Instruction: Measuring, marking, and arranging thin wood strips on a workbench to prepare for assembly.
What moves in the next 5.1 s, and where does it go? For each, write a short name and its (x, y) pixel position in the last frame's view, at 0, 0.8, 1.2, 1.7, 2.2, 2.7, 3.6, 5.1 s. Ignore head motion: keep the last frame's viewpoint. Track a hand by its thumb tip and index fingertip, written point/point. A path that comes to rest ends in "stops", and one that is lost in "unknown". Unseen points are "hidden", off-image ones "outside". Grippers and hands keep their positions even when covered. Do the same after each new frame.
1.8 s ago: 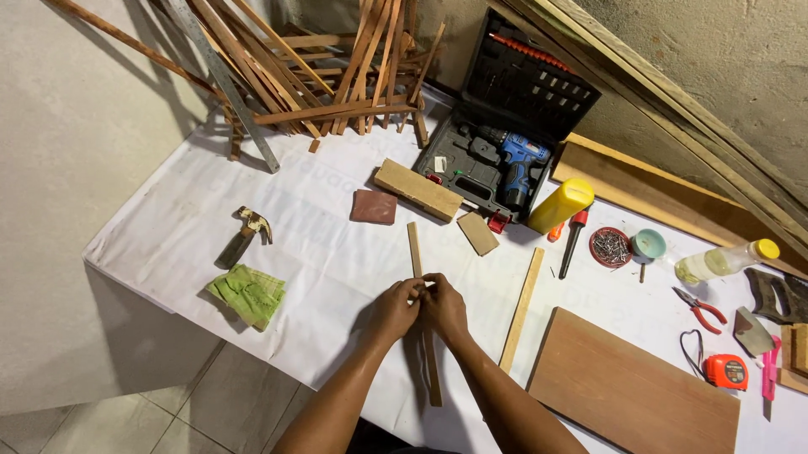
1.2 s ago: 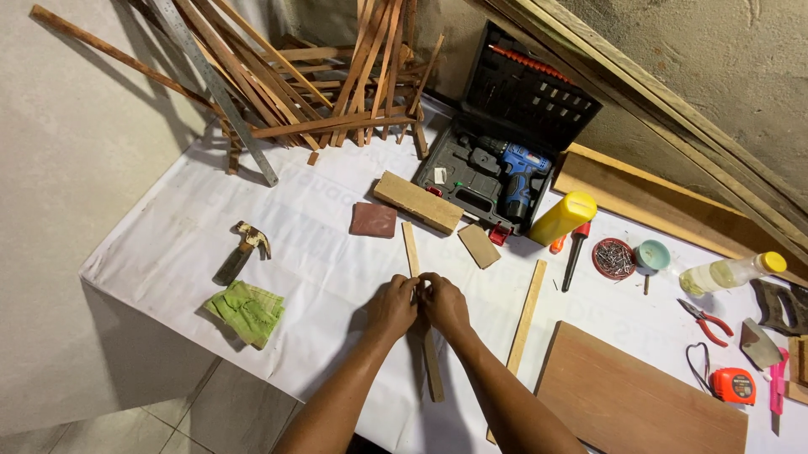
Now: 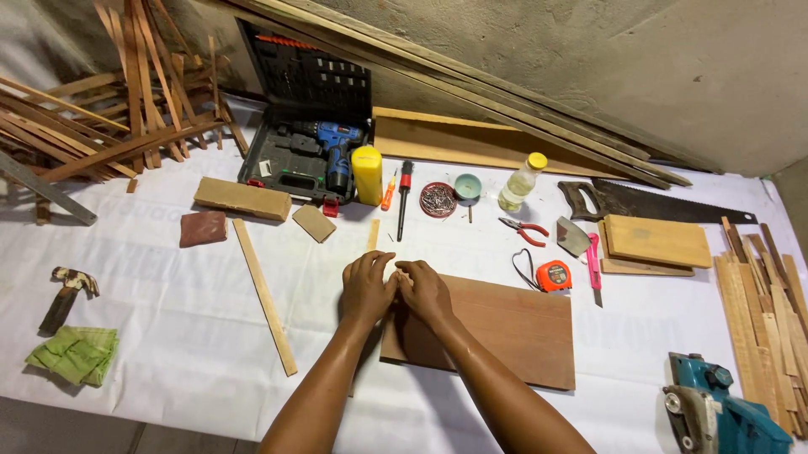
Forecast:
small brown sandpaper piece: (314, 223) (319, 211) (322, 232) (305, 316) (290, 327) (263, 258) (282, 297) (260, 225)
left hand: (396, 277)/(391, 254) (329, 236)/(329, 220) (327, 250)/(324, 231) (300, 319)/(299, 308) (298, 348)/(297, 332) (276, 283)/(268, 260) (292, 327)/(284, 301) (266, 256)/(263, 234)
right hand: (400, 275)/(399, 264) (336, 230)/(346, 225) (343, 241)/(353, 238) (322, 324)/(306, 303) (319, 335)/(300, 323) (288, 269)/(277, 257) (306, 314)/(291, 295) (276, 245)/(269, 224)

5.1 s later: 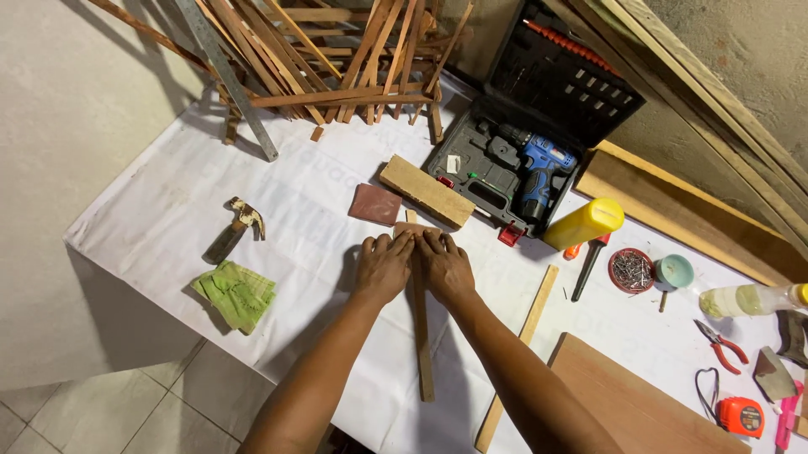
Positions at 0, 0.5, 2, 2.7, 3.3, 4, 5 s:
small brown sandpaper piece: (415, 233) (418, 327) (410, 254) (414, 324) (408, 229) (410, 332) (405, 223)
left hand: (406, 265)/(409, 239) (399, 366)/(411, 331) (394, 284)/(404, 257) (396, 362)/(408, 328) (393, 259)/(400, 232) (395, 373)/(405, 335) (394, 256)/(399, 227)
right hand: (421, 258)/(421, 232) (439, 357)/(424, 329) (426, 277)/(414, 254) (434, 348)/(418, 325) (418, 249)/(409, 231) (435, 356)/(416, 331) (417, 245)/(409, 224)

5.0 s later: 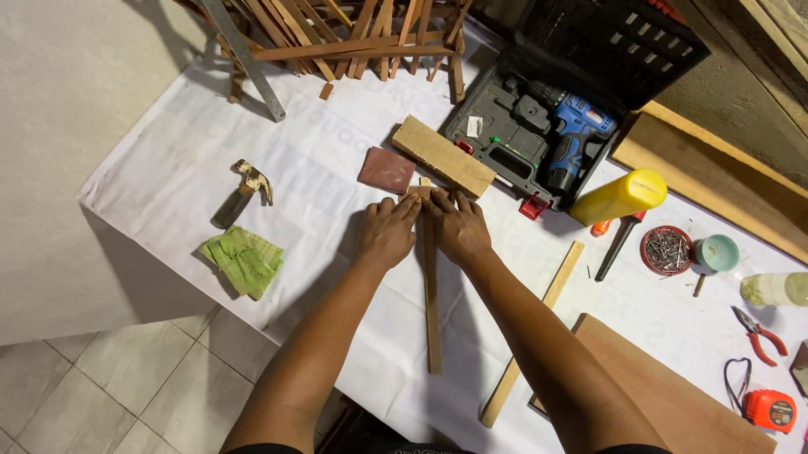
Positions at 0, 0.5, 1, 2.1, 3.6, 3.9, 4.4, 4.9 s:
small brown sandpaper piece: (423, 195) (426, 266) (428, 337) (417, 214) (419, 198) (422, 187) (415, 252) (416, 291)
left hand: (410, 232)/(416, 200) (414, 306)/(420, 271) (413, 376)/(418, 341) (407, 254)/(411, 221) (408, 232)/(412, 200) (410, 224)/(413, 191) (403, 290)/(408, 254) (401, 330)/(409, 293)
right hand: (435, 221)/(427, 197) (437, 298)/(431, 267) (441, 369)/(432, 338) (431, 244)/(422, 221) (428, 224)/(423, 202) (428, 218)/(422, 190) (423, 286)/(418, 254) (424, 323)/(420, 290)

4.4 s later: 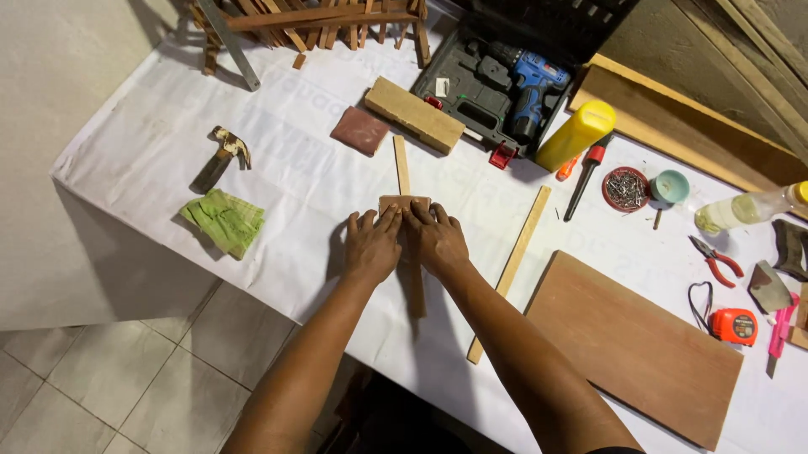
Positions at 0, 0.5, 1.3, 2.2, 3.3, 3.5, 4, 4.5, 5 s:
small brown sandpaper piece: (404, 207) (407, 243) (404, 156) (412, 274) (403, 190) (409, 236) (410, 291) (400, 181) (401, 176)
left hand: (395, 244)/(397, 210) (395, 282)/(400, 247) (395, 191)/(397, 162) (403, 313)/(405, 278) (396, 227)/(396, 195) (402, 277)/(401, 240) (400, 332)/(404, 295) (392, 216)/(395, 187) (392, 212)/(396, 182)
right hand: (413, 238)/(407, 209) (416, 272)/(411, 242) (414, 183)/(408, 160) (423, 306)/(416, 276) (413, 217)/(407, 193) (413, 273)/(412, 240) (427, 326)/(415, 293) (411, 207)/(404, 184) (412, 207)/(406, 181)

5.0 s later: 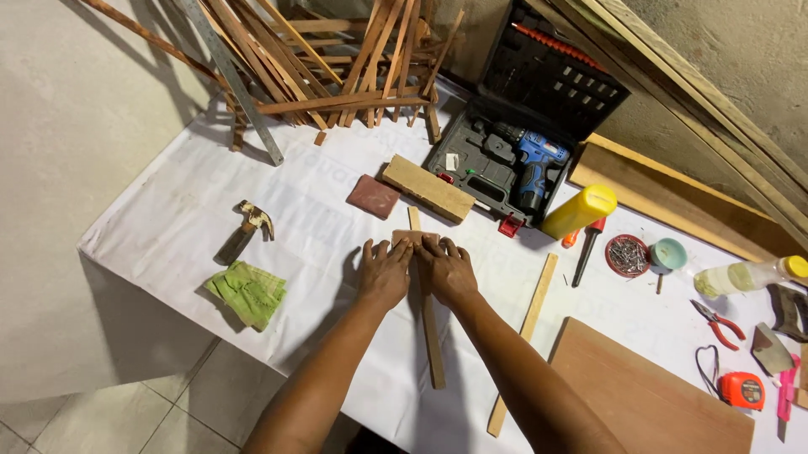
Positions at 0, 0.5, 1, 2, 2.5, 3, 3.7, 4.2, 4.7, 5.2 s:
small brown sandpaper piece: (414, 240) (426, 361) (420, 277) (421, 321) (421, 341) (409, 221) (427, 353) (436, 414) (431, 387) (431, 387)
left hand: (405, 274)/(409, 244) (411, 393)/(418, 354) (412, 311)/(414, 277) (408, 352)/(413, 317) (410, 373)/(415, 335) (404, 254)/(405, 225) (414, 383)/(419, 344) (431, 428)/(426, 390) (415, 315)/(415, 302) (418, 308)/(415, 292)
right hand: (425, 270)/(419, 244) (449, 385)/(428, 352) (434, 301)/(424, 275) (442, 355)/(425, 319) (442, 362)/(426, 333) (421, 246)/(415, 226) (448, 378)/(429, 343) (448, 423)/(437, 387) (423, 319)/(425, 308) (424, 306)/(425, 293)

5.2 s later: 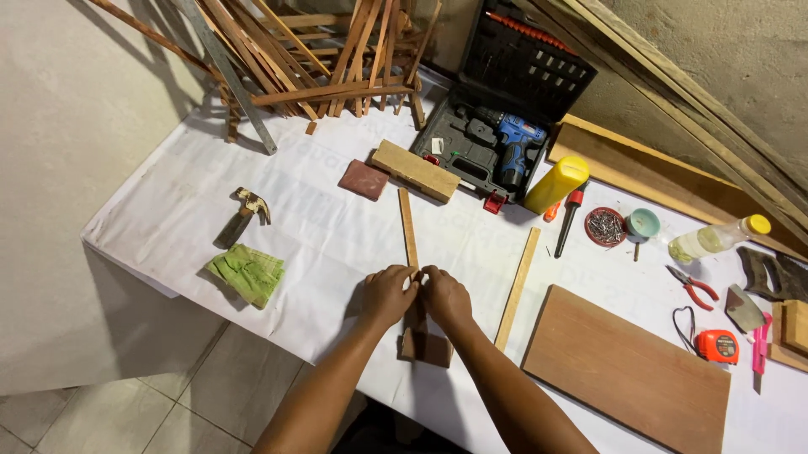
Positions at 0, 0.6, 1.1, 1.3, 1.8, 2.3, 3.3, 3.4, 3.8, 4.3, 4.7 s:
thin wood strip: (414, 270) (414, 261) (414, 261) (414, 261) (414, 261) (414, 261) (414, 261) (414, 261) (420, 280) (423, 323) (418, 291)
small brown sandpaper piece: (427, 348) (427, 348) (435, 364) (430, 362) (435, 350) (426, 300) (405, 214) (403, 205) (406, 223) (416, 284) (407, 243)
left hand: (416, 284)/(413, 269) (418, 300)/(413, 277) (425, 370)/(427, 343) (421, 351)/(417, 333) (425, 356)/(426, 340) (416, 316)/(416, 289) (413, 262)/(406, 215) (414, 256)/(405, 212) (417, 271)/(407, 231) (427, 329)/(414, 285) (412, 287)/(407, 247)
right hand: (422, 282)/(422, 270) (425, 306)/(431, 289) (441, 367)/(440, 353) (437, 365)/(432, 351) (439, 353)/(434, 334) (428, 316)/(427, 295) (418, 239)/(412, 215) (418, 234)/(413, 208) (419, 251)/(413, 226) (427, 310)/(423, 281) (421, 272)/(416, 243)

